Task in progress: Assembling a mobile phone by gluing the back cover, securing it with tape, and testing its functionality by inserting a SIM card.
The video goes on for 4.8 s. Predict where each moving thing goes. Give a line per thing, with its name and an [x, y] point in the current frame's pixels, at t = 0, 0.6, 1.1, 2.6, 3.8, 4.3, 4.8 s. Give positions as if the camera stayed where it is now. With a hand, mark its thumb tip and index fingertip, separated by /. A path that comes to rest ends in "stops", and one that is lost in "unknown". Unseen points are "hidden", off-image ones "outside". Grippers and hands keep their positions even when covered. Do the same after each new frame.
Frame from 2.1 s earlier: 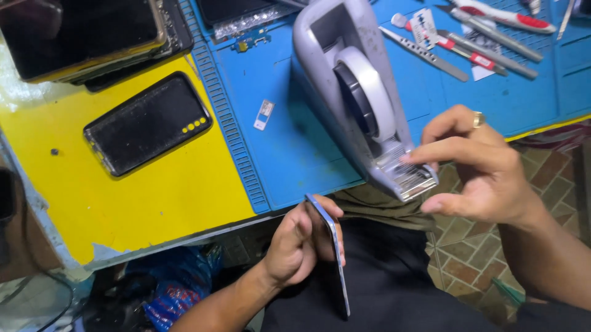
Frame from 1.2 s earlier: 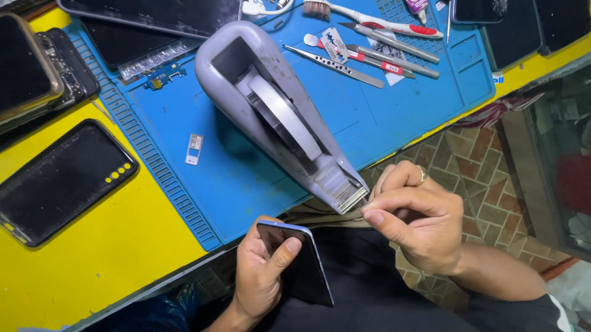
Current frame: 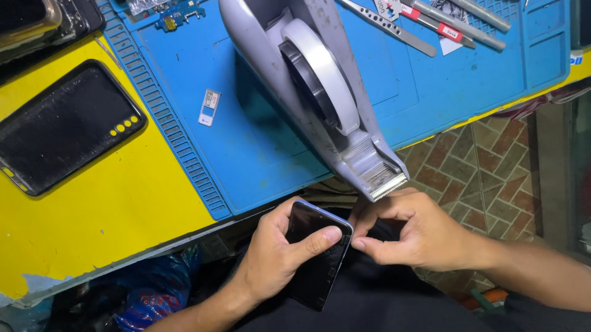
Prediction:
blue-edged smartphone: [317, 254] [317, 254] [317, 259] [316, 258] [316, 238] [314, 244] [314, 247]
strip of clear tape: [352, 238] [348, 241] [332, 247] hidden hidden hidden hidden
strip of clear tape: hidden hidden hidden hidden [396, 201] [400, 187] [397, 188]
left hand: [336, 233]/[332, 217] [341, 239]/[330, 221] [325, 244]/[316, 229] [328, 282]/[316, 252] [334, 244]/[314, 232] [334, 260]/[317, 242] [334, 265]/[308, 248]
right hand: [353, 244]/[357, 242] [351, 245]/[351, 243] [334, 247]/[337, 246] [397, 205]/[404, 148] [403, 208]/[406, 205] [398, 192]/[399, 183] [395, 192]/[394, 183]

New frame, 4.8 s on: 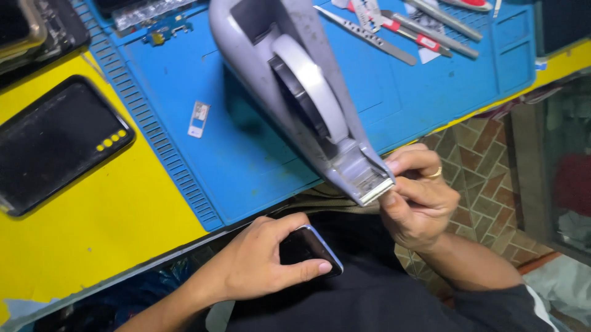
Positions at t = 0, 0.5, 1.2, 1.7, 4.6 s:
blue-edged smartphone: [310, 249] [313, 256] [308, 262] [306, 258] [263, 155]
strip of clear tape: [389, 187] [353, 225] [333, 270] [330, 265] hidden
left hand: [331, 265]/[305, 250] [326, 264]/[308, 254] [325, 287]/[304, 262] [321, 270]/[297, 259] [245, 135]/[238, 98]
right hand: [387, 192]/[386, 183] [356, 225]/[356, 228] [344, 274]/[340, 272] [339, 269]/[341, 266] outside/[587, 25]

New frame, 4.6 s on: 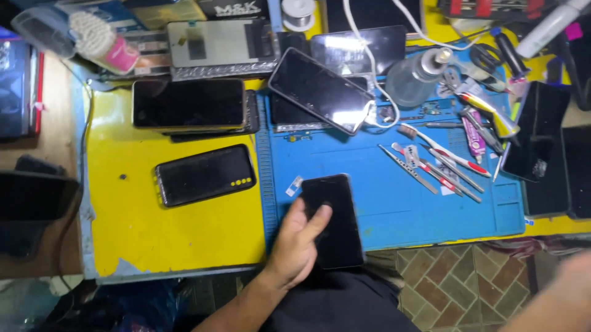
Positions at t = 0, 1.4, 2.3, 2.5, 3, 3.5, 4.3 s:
blue-edged smartphone: [332, 221] [359, 205] [366, 199] [368, 195] [373, 194] stops
white nano SIM card: [290, 192] [290, 192] [290, 192] [290, 192] [292, 186] [294, 180] hidden
left hand: [328, 207]/[326, 184] [296, 182]/[297, 176] [284, 173]/[283, 171] [285, 177]/[286, 176] [283, 195]/[285, 197] [291, 174]/[284, 184] [293, 174]/[284, 186]
right hand: [580, 231]/[555, 207] [391, 197]/[339, 197] [393, 192]/[343, 196] [395, 187]/[345, 190] [399, 188]/[353, 184] stops

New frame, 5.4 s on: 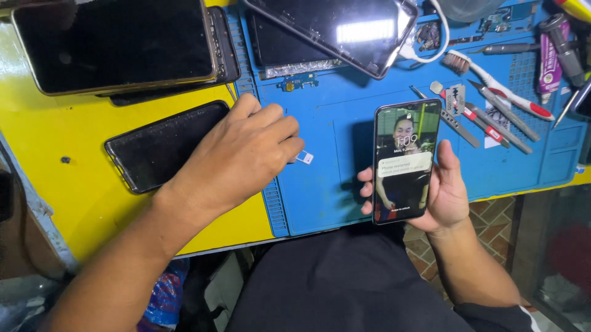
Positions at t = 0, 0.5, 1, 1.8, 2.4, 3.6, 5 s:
blue-edged smartphone: [405, 162] [398, 172] [386, 178] [416, 161] [423, 157] [425, 155] [411, 157]
SIM card tray: [301, 156] [301, 156] [319, 157] [306, 166] hidden [309, 162] hidden
white nano SIM card: [307, 159] [309, 157] [329, 153] [333, 155] [337, 155] hidden hidden
left hand: [279, 137]/[278, 156] [291, 161]/[291, 152] [309, 159]/[305, 161] [298, 168]/[298, 166] [325, 143]/[317, 162] [303, 162]/[305, 165] [337, 158]/[335, 153]
right hand: [445, 143]/[377, 148] [442, 146]/[370, 166] [425, 150]/[358, 169] [457, 142]/[390, 142] [465, 141]/[396, 144] [470, 144]/[398, 147] [453, 140]/[381, 153]

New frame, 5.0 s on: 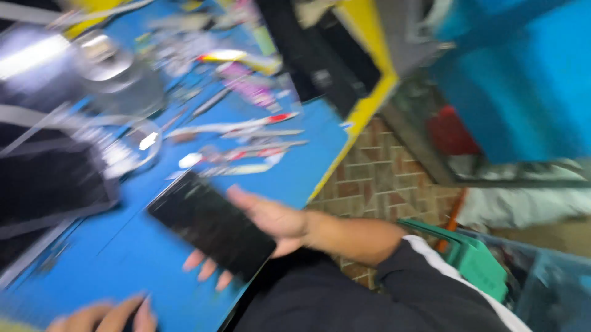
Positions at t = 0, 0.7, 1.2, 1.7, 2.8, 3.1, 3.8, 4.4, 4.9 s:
blue-edged smartphone: [212, 226] [203, 228] [203, 227] [204, 228] [212, 261] [213, 267] [217, 250] [188, 240] [142, 261]
SIM card tray: hidden hidden hidden [109, 326] [116, 321] [121, 313] [121, 315] outside outside
white nano SIM card: hidden hidden hidden [116, 318] [123, 314] [128, 304] [117, 302] stops
left hand: [152, 283]/[148, 279] [106, 322]/[105, 330] [109, 318]/[107, 326] outside outside [106, 320]/outside [111, 324]/outside outside outside
right hand: [232, 186]/[186, 245] [239, 185]/[188, 229] [240, 185]/[190, 228] [240, 185]/[190, 229] [240, 203]/[199, 262] [241, 208]/[202, 271] [237, 213]/[213, 245] [213, 227]/[205, 198] [163, 323]/[159, 315]

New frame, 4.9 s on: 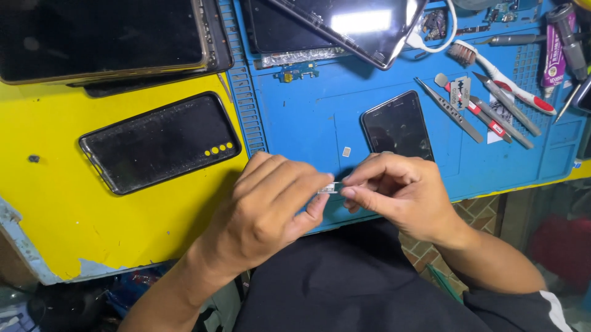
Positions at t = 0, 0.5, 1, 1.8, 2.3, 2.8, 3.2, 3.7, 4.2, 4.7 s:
blue-edged smartphone: [399, 136] [399, 136] [399, 136] [399, 136] [399, 136] [399, 136] [399, 136] [399, 136] [401, 155] [406, 171]
SIM card tray: [331, 187] [330, 151] [334, 142] [331, 148] [351, 158] [353, 164] [350, 164] [356, 161] [350, 145] [366, 158]
white nano SIM card: [346, 152] [346, 152] [357, 152] [375, 151] [358, 155] hidden hidden hidden hidden hidden
left hand: [328, 187]/[327, 182] [318, 157]/[316, 144] [320, 153]/[320, 139] [318, 154]/[315, 145] [338, 165]/[336, 156] [346, 173]/[345, 167] [346, 174]/[344, 169] [346, 165]/[341, 163] [343, 152]/[337, 142] [365, 164]/[359, 151]
right hand: [347, 195]/[349, 187] [365, 159]/[362, 145] [354, 165]/[364, 149] [369, 168]/[382, 147] [353, 174]/[366, 127] [353, 176]/[361, 135] [353, 171]/[357, 158] [379, 169]/[384, 145] [396, 174]/[413, 132] [418, 177]/[425, 127]

